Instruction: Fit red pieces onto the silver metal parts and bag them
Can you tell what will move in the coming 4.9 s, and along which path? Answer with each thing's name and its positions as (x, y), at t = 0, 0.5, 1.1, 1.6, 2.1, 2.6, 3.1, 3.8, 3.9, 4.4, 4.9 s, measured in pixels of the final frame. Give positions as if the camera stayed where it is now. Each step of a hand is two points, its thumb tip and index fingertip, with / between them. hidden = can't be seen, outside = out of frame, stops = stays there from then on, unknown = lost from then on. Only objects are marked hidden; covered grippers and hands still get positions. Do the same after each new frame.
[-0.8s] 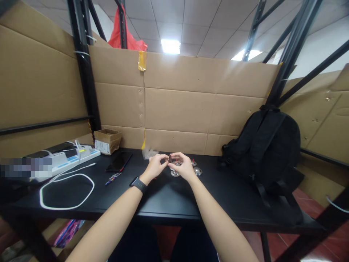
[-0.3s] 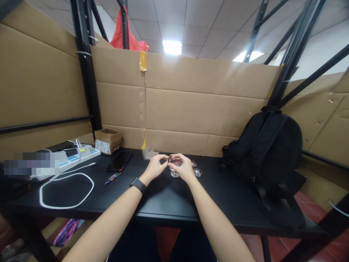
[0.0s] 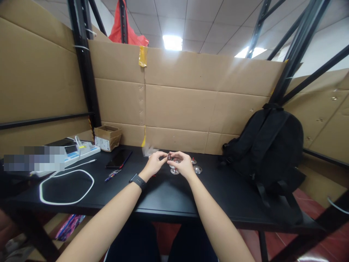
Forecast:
silver metal disc part: (170, 156) (169, 157) (170, 158) (168, 159) (169, 164) (169, 161) (169, 161) (169, 161) (169, 161) (169, 161) hidden
silver metal disc part: (198, 170) (198, 170) (198, 170) (198, 170) (198, 170) (198, 170) (198, 170) (197, 168) (197, 169) (187, 152) (178, 155)
small red piece: hidden hidden hidden hidden hidden hidden hidden hidden (150, 168) (175, 150) (174, 157)
left hand: (169, 158)/(170, 158) (170, 157)/(170, 160) (171, 157)/(170, 161) (168, 154)/(169, 158) (170, 165)/(172, 163) (170, 156)/(170, 157) (163, 154)/(165, 152) (147, 170)/(150, 169) (147, 169)/(149, 169) (174, 153)/(175, 151) (173, 158)/(174, 158)
right hand: (169, 162)/(171, 157) (172, 160)/(169, 157) (172, 159)/(170, 158) (172, 159)/(171, 160) (175, 160)/(173, 161) (189, 153)/(187, 153) (195, 169)/(195, 164) (199, 174)/(196, 166) (200, 174)/(197, 166) (185, 159)/(188, 154) (176, 161)/(180, 156)

